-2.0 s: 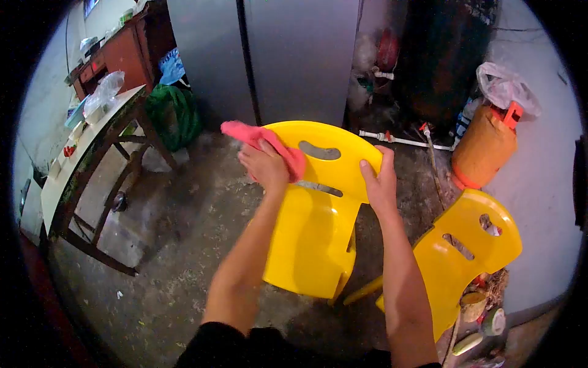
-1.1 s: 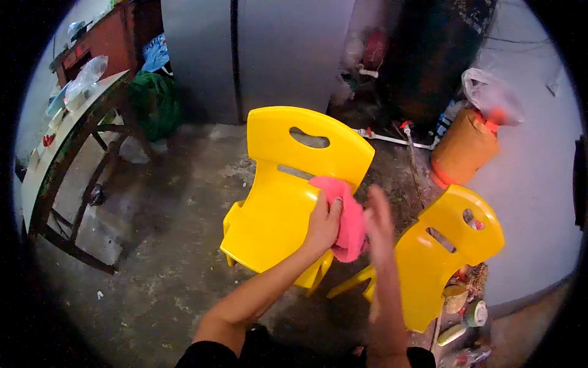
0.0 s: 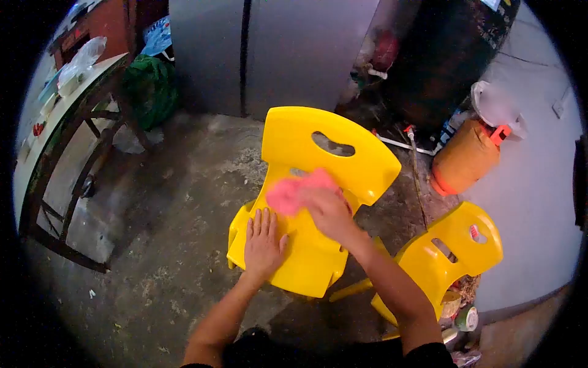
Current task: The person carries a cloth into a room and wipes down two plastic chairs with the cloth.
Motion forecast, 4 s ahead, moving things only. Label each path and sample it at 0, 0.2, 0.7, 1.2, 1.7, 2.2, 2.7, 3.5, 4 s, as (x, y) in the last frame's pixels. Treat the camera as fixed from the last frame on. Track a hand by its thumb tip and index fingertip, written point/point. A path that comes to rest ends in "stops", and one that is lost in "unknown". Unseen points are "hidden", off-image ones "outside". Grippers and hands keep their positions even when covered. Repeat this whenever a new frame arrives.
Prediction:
pink cloth: (299, 191) (308, 109) (276, 173) (278, 193) (269, 185) (354, 247) (277, 275) (283, 174) (242, 251)
left hand: (285, 237)/(271, 215) (285, 236)/(272, 215) (284, 235)/(268, 213) (286, 236)/(269, 213) (269, 230)/(255, 210) (270, 231)/(256, 212) (236, 228)/(234, 208) (286, 200)/(288, 185) (255, 269)/(254, 247)
right hand: (306, 205)/(297, 197) (300, 136)/(293, 125) (284, 179)/(285, 170) (284, 194)/(279, 184) (276, 201)/(274, 189) (353, 251)/(348, 237) (273, 276)/(264, 271) (288, 240)/(299, 218) (286, 239)/(299, 216)

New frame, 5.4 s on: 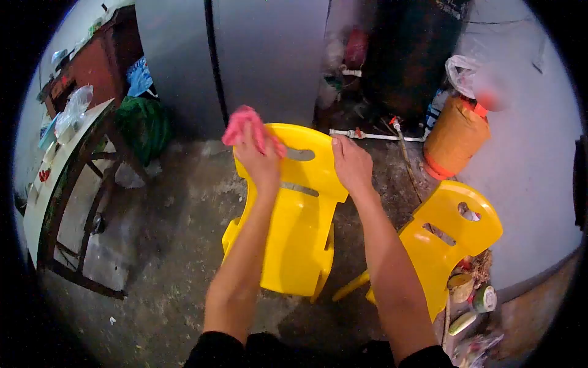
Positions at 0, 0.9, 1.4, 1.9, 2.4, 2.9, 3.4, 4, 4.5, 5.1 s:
pink cloth: (248, 131) (296, 199) (307, 203) (308, 204) (271, 196) (320, 167) (252, 121) (326, 199) (296, 130) (353, 170)
left hand: (269, 136)/(256, 120) (295, 201)/(295, 195) (315, 200)/(307, 189) (311, 212)/(310, 196) (289, 200)/(277, 180) (334, 186)/(326, 166) (263, 136)/(263, 120) (317, 186)/(316, 178) (277, 139)/(265, 119) (277, 139)/(267, 121)
right hand: (336, 143)/(335, 140) (332, 141)/(334, 144) (333, 139)/(335, 144) (341, 134)/(334, 142) (341, 133)/(337, 133) (344, 132)/(345, 138) (343, 135)/(349, 124) (319, 202)/(331, 175) (303, 144)/(296, 118) (356, 180)/(358, 162)

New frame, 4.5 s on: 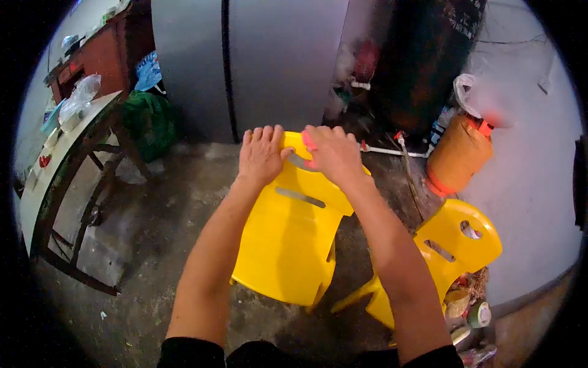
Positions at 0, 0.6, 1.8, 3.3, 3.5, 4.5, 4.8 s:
pink cloth: (310, 142) (367, 186) (305, 226) (257, 291) (238, 269) (225, 319) (235, 259)
left hand: (290, 149)/(279, 127) (290, 149)/(281, 129) (244, 255)/(242, 239) (229, 280)/(220, 262) (247, 277)/(236, 257) (225, 320)/(221, 308) (248, 268)/(243, 257)
right hand: (316, 156)/(311, 130) (367, 196)/(372, 178) (296, 238)/(291, 235) (267, 286)/(266, 273) (257, 279)/(260, 262) (275, 268)/(284, 244) (301, 283)/(298, 277)

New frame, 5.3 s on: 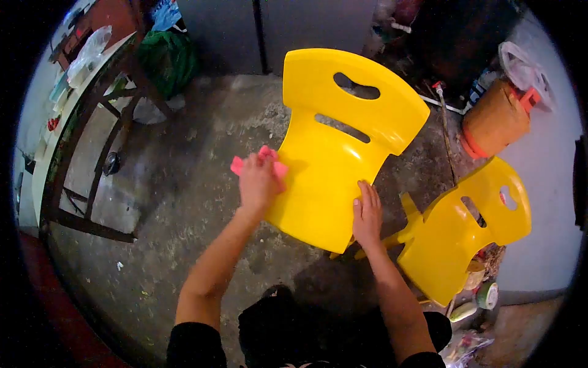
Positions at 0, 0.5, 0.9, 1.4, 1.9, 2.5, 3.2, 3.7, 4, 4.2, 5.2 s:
pink cloth: (261, 167) (285, 149) (305, 140) (282, 183) (258, 195) (236, 165) (241, 212) (237, 174) (260, 171) (276, 154) (227, 177)
left hand: (286, 180)/(281, 166) (309, 158)/(305, 150) (324, 156)/(322, 145) (306, 204)/(303, 185) (282, 206)/(274, 191) (248, 161)/(242, 156) (242, 211)/(237, 205) (238, 174)/(238, 171) (273, 152)/(265, 159) (286, 144)/(281, 148) (248, 150)/(250, 154)
right hand: (358, 199)/(362, 182) (361, 200)/(370, 181) (362, 202)/(373, 182) (358, 204)/(373, 182) (356, 202)/(366, 182) (346, 203)/(357, 181) (270, 203)/(269, 179) (268, 203)/(269, 179) (267, 208)/(269, 179) (266, 209)/(269, 180) (268, 200)/(274, 175)

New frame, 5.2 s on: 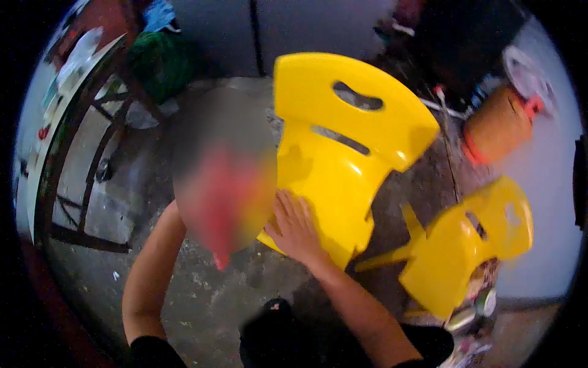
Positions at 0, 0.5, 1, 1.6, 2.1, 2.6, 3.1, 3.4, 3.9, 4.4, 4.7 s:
pink cloth: (221, 202) (396, 244) (365, 194) (370, 236) (342, 275) (337, 281) (347, 277) (369, 245) (354, 259) (439, 258) (474, 274)
yellow plastic chair: (331, 162) (331, 162) (331, 162) (331, 162) (331, 162) (331, 162) (331, 162) (331, 162) (321, 159) (322, 122) (330, 124)
left hand: (242, 174)/(244, 175) (359, 241)/(352, 211) (348, 236)/(343, 206) (347, 234)/(344, 207) (347, 232)/(345, 206) (348, 234)/(345, 208) (348, 233)/(344, 207) (346, 232)/(343, 206) (279, 260)/(273, 250) (264, 190)/(266, 193) (330, 235)/(330, 235)
right hand: (265, 223)/(271, 195) (400, 238)/(403, 225) (364, 189)/(364, 187) (374, 236)/(377, 225) (342, 268)/(351, 261) (335, 264)/(344, 257) (352, 269)/(359, 261) (365, 249)/(374, 234) (360, 251)/(360, 242) (438, 257)/(435, 247) (477, 266)/(470, 265)

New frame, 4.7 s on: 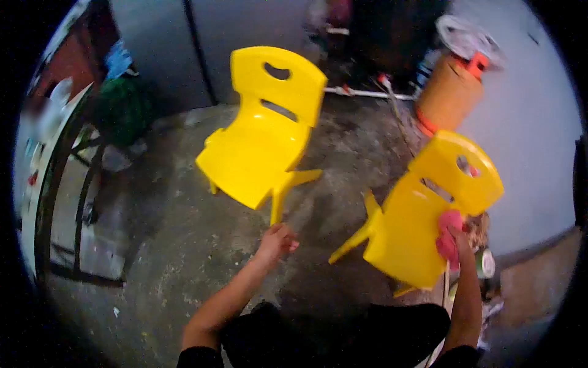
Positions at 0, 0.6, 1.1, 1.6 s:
pink cloth: (450, 236) (400, 224) (285, 172) outside
left hand: (288, 227)/(290, 228) (316, 278)/(313, 277) (307, 277)/(304, 287) unknown
right hand: (450, 227)/(443, 228) (397, 221)/(398, 204) (272, 202)/(275, 210) outside/(180, 363)

